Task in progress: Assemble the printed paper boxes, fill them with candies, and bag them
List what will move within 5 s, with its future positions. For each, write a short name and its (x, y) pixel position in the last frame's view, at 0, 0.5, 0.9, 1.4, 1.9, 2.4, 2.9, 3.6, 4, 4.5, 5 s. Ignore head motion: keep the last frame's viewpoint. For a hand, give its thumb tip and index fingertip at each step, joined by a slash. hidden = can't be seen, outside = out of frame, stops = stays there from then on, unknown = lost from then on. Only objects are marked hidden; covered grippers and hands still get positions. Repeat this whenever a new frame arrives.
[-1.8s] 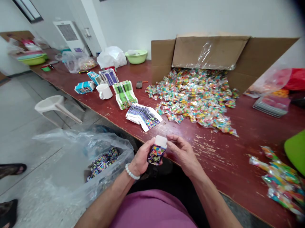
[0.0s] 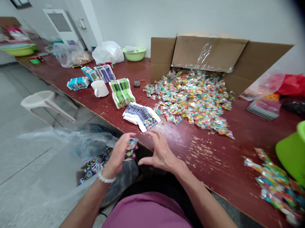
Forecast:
purple printed paper box: (150, 123) (150, 123) (149, 123) (163, 131) (162, 152) (163, 143) (161, 155) (155, 161) (157, 159) (156, 159) (150, 159)
left hand: (129, 137)/(133, 137) (148, 130)/(142, 123) (146, 129)/(143, 123) (155, 134)/(154, 132) (166, 163)/(172, 161) (170, 151)/(167, 146) (163, 148)/(160, 140) (153, 141)/(163, 154) (155, 143)/(164, 151) (156, 142)/(163, 150) (151, 141)/(159, 148)
right hand: (143, 156)/(147, 133) (163, 137)/(161, 134) (163, 135)/(163, 133) (172, 128)/(171, 130) (168, 141)/(162, 137) (167, 142)/(166, 147) (168, 140)/(166, 143) (163, 149)/(160, 150) (160, 147)/(162, 149) (160, 145)/(161, 148) (154, 155)/(155, 150)

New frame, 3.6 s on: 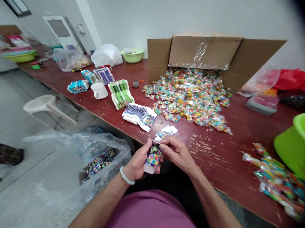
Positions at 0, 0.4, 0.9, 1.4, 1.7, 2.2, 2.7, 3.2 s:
purple printed paper box: (153, 156) (155, 155) (154, 155) (149, 156) (154, 156) (143, 176) (148, 147) (154, 159)
clear-wrapped colorful candy: hidden hidden hidden hidden hidden (178, 119) (165, 135) (158, 149)
left hand: (152, 139)/(161, 151) (153, 140)/(163, 149) (154, 140)/(162, 147) (150, 138)/(158, 145) (153, 140)/(161, 143) (148, 177)/(152, 163) (148, 150)/(145, 139) (161, 164)/(162, 151)
right hand: (161, 146)/(159, 147) (158, 143)/(160, 146) (159, 143)/(160, 145) (152, 152)/(153, 147) (153, 148)/(152, 145) (176, 119)/(175, 118) (169, 133)/(169, 132) (161, 145)/(160, 151)

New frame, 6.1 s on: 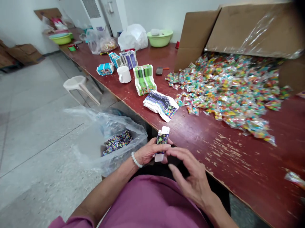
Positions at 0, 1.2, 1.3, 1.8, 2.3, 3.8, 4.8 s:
purple printed paper box: (162, 144) (171, 154) (168, 148) (174, 144) (174, 149) (168, 149) (168, 149)
clear-wrapped colorful candy: (193, 110) (193, 110) (193, 110) (193, 110) (193, 110) (193, 110) (190, 135)
left hand: (172, 148)/(173, 146) (184, 170)/(177, 165) (183, 162)/(178, 161) (180, 146)/(171, 130) (178, 141)/(178, 139) (173, 130)/(178, 132) (173, 150)/(170, 147)
right hand: (173, 163)/(167, 153) (177, 156)/(178, 154) (179, 148)/(181, 144) (184, 139)/(185, 133) (184, 138)/(183, 138) (178, 139)/(175, 143) (198, 129)/(197, 129)

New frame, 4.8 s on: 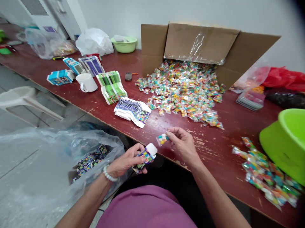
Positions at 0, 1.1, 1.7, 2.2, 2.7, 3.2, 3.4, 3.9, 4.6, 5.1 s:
purple printed paper box: (143, 115) (143, 115) (143, 115) (143, 115) (143, 115) (144, 115) (140, 130) (147, 150) (152, 144) (153, 152)
left hand: (147, 159)/(145, 156) (151, 148)/(154, 149) (147, 142)/(156, 145) (146, 145)/(153, 142) (90, 146)/(93, 145) (128, 136)/(132, 135) (138, 126)/(147, 133) (154, 162)/(154, 160) (157, 152)/(155, 148) (154, 150)/(152, 139)
right hand: (167, 132)/(168, 132) (153, 153)/(152, 147) (151, 152)/(151, 152) (147, 160)/(144, 153) (140, 129)/(143, 119) (148, 122)/(147, 122) (147, 137)/(144, 135) (161, 146)/(153, 140) (157, 142)/(156, 146) (159, 141)/(158, 143)

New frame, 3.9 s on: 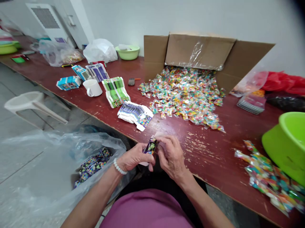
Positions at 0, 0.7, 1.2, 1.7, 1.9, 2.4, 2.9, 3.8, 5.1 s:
purple printed paper box: (150, 149) (155, 145) (156, 153) (157, 161) (156, 160) (152, 160) (148, 158) (145, 155) (150, 144)
left hand: (156, 162)/(156, 161) (159, 153)/(157, 149) (156, 151)/(155, 140) (157, 151)/(154, 143) (156, 147)/(157, 144) (150, 140)/(159, 143) (150, 139)/(156, 139) (151, 138)/(157, 137) (147, 142)/(140, 140)
right hand: (163, 147)/(156, 141) (159, 143)/(158, 147) (161, 143)/(160, 144) (159, 146)/(161, 146) (158, 146)/(159, 147) (155, 146)/(157, 149) (154, 148)/(152, 151) (152, 145)/(152, 148) (172, 140)/(168, 140)

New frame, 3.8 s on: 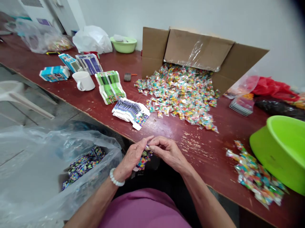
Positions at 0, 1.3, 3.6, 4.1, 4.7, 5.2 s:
purple printed paper box: (143, 159) (148, 145) hidden hidden (133, 154) hidden
clear-wrapped green candy: hidden (151, 114) (151, 114) (151, 114) (151, 114) (164, 123)
left hand: (148, 139)/(155, 138) (144, 143)/(136, 141) unknown
right hand: (150, 147)/(149, 150) (169, 141)/(165, 141) unknown

